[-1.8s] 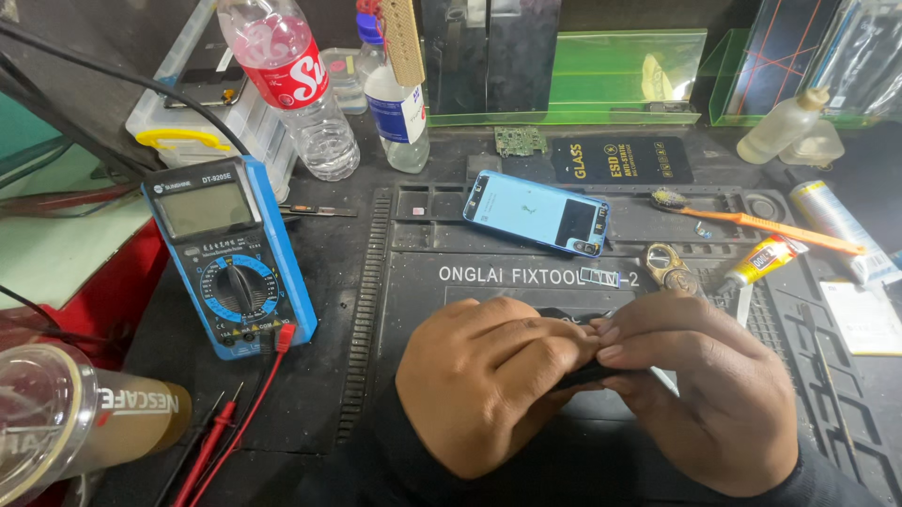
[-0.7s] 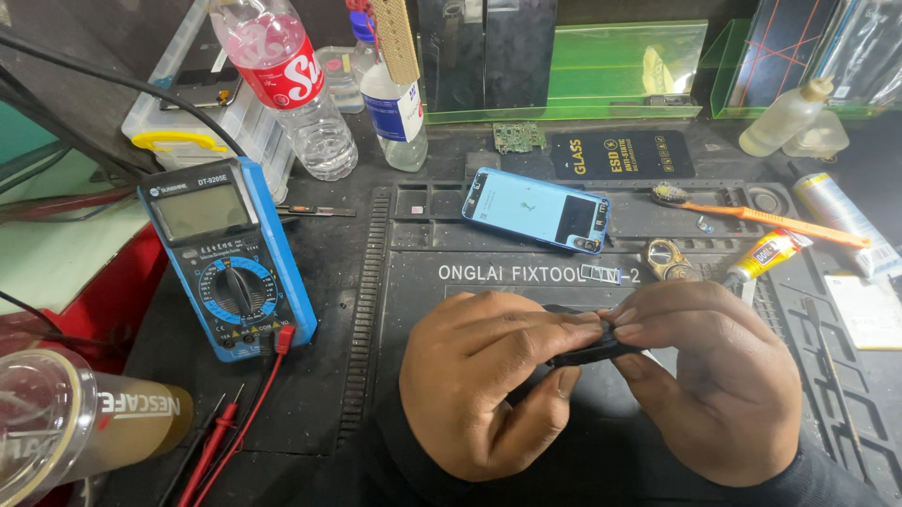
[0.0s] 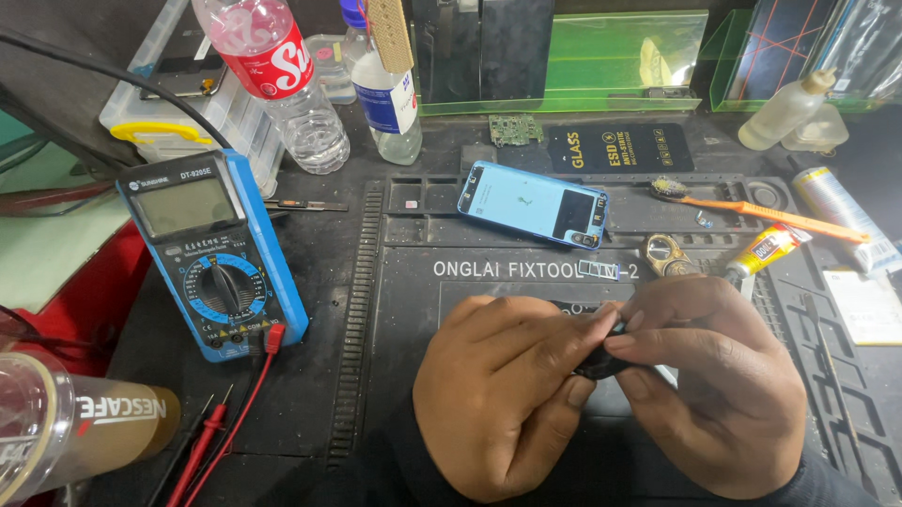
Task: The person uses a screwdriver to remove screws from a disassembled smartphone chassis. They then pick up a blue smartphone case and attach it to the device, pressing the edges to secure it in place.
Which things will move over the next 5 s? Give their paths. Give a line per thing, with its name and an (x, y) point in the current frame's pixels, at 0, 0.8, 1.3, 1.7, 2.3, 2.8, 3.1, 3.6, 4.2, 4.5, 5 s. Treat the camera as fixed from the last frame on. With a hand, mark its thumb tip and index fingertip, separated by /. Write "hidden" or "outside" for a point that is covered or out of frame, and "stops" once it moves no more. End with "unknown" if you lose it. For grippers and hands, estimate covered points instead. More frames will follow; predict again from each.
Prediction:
disassembled black smartphone chassis: (595, 362) (598, 331) (601, 333) (652, 381) (584, 335) (577, 339) (571, 370) (568, 377) (568, 371) (570, 376) (538, 369)
left hand: (585, 382)/(614, 311) (572, 345)/(604, 290) (583, 341)/(598, 309) (605, 414)/(635, 322) (562, 342)/(592, 318) (556, 325)/(576, 315) (545, 317)/(584, 279) (561, 330)/(586, 288) (578, 284)/(599, 243) (583, 307)/(600, 262) (546, 328)/(563, 280)
right hand: (629, 367)/(621, 348) (628, 342)/(629, 301) (639, 320)/(635, 278) (672, 336)/(636, 265) (611, 339)/(611, 293) (605, 334)/(604, 291) (620, 322)/(618, 268) (603, 344)/(608, 285) (602, 353)/(601, 300) (604, 356)/(597, 307) (587, 376)/(572, 322)

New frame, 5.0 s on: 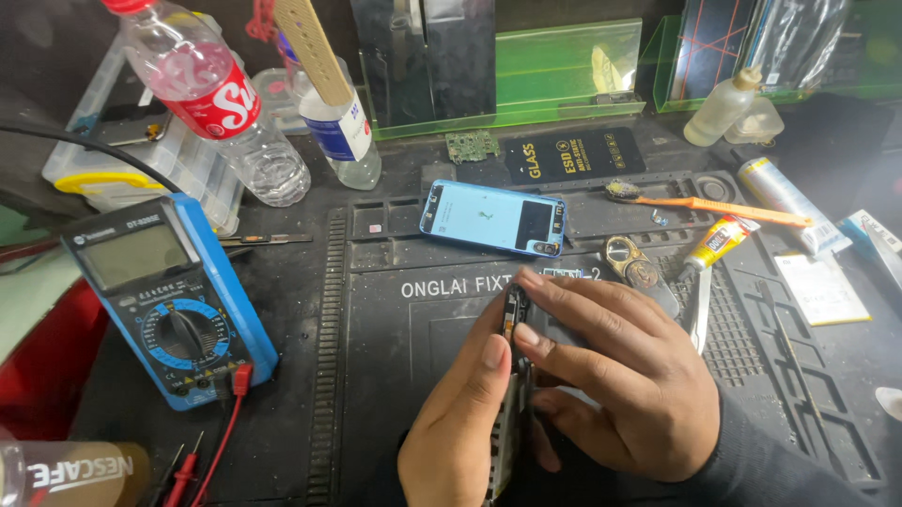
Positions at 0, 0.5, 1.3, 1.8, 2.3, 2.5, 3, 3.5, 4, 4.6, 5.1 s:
disassembled black smartphone chassis: (509, 387) (526, 376) (526, 389) (535, 368) (541, 384) (524, 354) (492, 396) (504, 394) (503, 397) (542, 355) (539, 352)
grey precision screwdriver: (628, 375) (628, 375) (628, 375) (628, 375) (628, 375) (628, 375) (628, 375) (628, 375) (604, 340) (726, 196) (752, 228)
left hand: (513, 345)/(531, 293) (504, 327)/(535, 291) (529, 351)/(544, 326) (525, 370)/(544, 327) (543, 403)/(544, 368) (476, 326)/(487, 300) (427, 380)/(445, 333) (446, 413)/(443, 336) (458, 416)/(459, 365) (508, 388)/(495, 337) (511, 347)/(482, 319)
right hand: (555, 391)/(535, 338) (605, 328)/(611, 233) (558, 356)/(549, 297) (566, 383)/(570, 329) (574, 385)/(568, 338) (537, 440)/(570, 321) (509, 443)/(478, 365) (500, 446)/(491, 369) (612, 350)/(648, 365) (734, 219)/(718, 206) (690, 219)/(696, 200)

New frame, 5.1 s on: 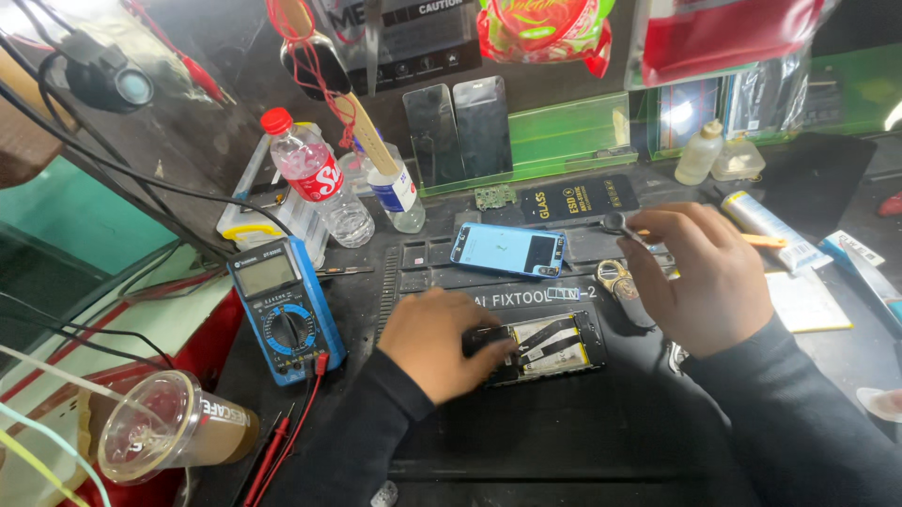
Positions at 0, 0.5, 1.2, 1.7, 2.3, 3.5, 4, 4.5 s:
grey precision screwdriver: (626, 232) (649, 207) (636, 208) (633, 208) (653, 213) (539, 295) (538, 294) (528, 298)
left hand: (513, 344)/(496, 327) (507, 269)/(496, 236) (513, 276)/(501, 252) (506, 269)/(489, 230) (477, 227)/(477, 226) (516, 338)/(506, 345) (513, 338)/(521, 340) (511, 432)/(485, 353)
right hand: (633, 238)/(636, 224) (637, 235)/(647, 223) (631, 233)/(645, 226) (634, 233)/(646, 225) (643, 227)/(659, 208) (563, 341)/(622, 277) (561, 339)/(616, 277) (557, 332)/(546, 310)

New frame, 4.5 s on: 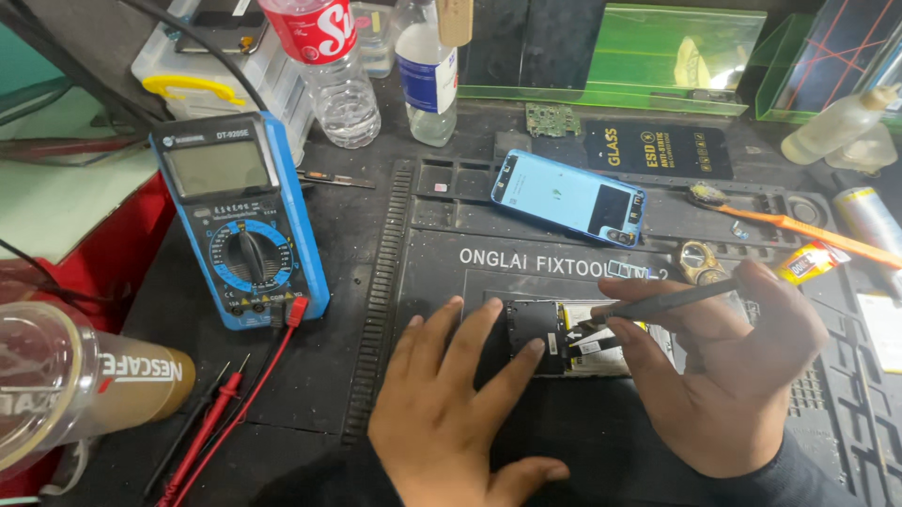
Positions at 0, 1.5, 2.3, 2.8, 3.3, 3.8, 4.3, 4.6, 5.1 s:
disassembled black smartphone chassis: (581, 339) (565, 348) (563, 353) (557, 351) (594, 336) stops
grey precision screwdriver: (662, 301) (516, 330) (517, 333) (515, 333) (573, 263) (761, 215) (752, 219) (743, 220) (723, 241)
left hand: (571, 466)/(538, 343) outside/(540, 348) outside/(540, 346) outside/(540, 344) outside/(537, 345) (577, 230)/(564, 184) (554, 215)/(561, 195) (563, 218)/(558, 197) (598, 286)/(569, 282)
right hand: (628, 327)/(622, 297) (553, 316)/(555, 327) (516, 320)/(576, 302) (523, 321)/(566, 314) (569, 255)/(606, 280) (778, 219)/(782, 210) (757, 226)/(765, 215) (755, 227)/(761, 218) (744, 244)/(734, 237)

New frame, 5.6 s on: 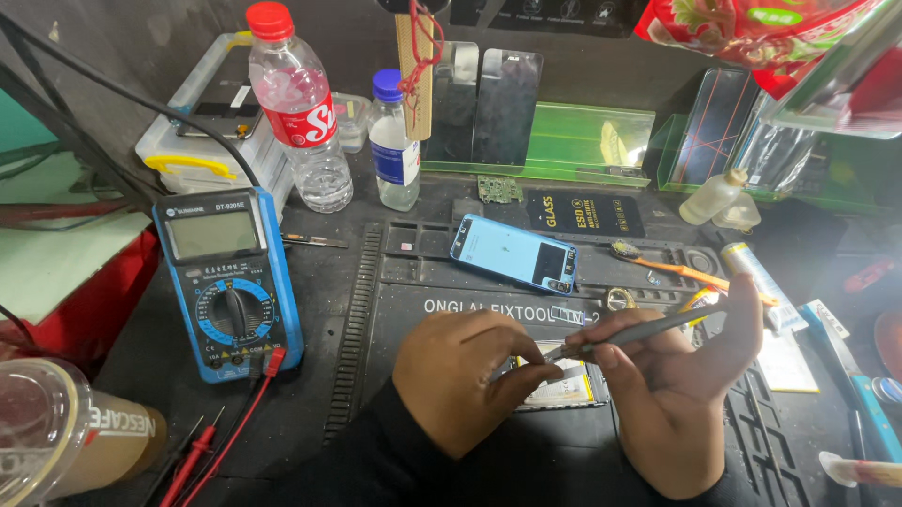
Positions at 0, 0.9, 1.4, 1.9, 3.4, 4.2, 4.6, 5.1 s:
disassembled black smartphone chassis: (552, 379) (552, 379) (552, 379) (552, 379) (527, 376) stops
grey precision screwdriver: (641, 331) (632, 341) (633, 335) (637, 307) (559, 332) stops
left hand: (564, 371)/(532, 358) (557, 365)/(532, 351) (554, 358)/(540, 345) (559, 366)/(523, 310) (502, 432)/(502, 380) (516, 482)/(508, 374) stops
right hand: (604, 352)/(734, 277) (591, 364)/(711, 300) (606, 353)/(711, 306) (625, 325)/(691, 264) (546, 360)/(587, 303) (549, 360)/(584, 304) (545, 361)/(579, 305) (545, 365)/(577, 306)

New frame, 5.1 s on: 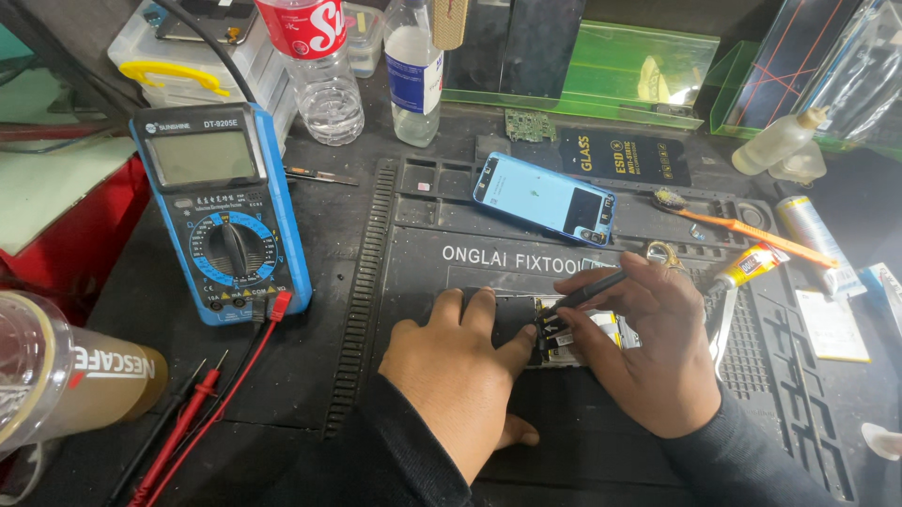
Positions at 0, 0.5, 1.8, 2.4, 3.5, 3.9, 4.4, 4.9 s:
grey precision screwdriver: (589, 290) (591, 290) (541, 312) (537, 319) (534, 318) (684, 186) (756, 238) (753, 237)
left hand: (534, 442)/(528, 330) (537, 443)/(528, 328) (532, 448)/(524, 328) (520, 448)/(523, 333) (522, 358)/(502, 295) (543, 358)/(500, 307) (548, 225)/(547, 193) (530, 180)/(534, 194)
right hand: (573, 321)/(621, 257) (574, 321)/(623, 259) (562, 301)/(581, 295) (551, 300)/(577, 296) (539, 294)/(563, 291) (665, 196)/(694, 169) (727, 221)/(746, 211) (729, 216)/(747, 210)

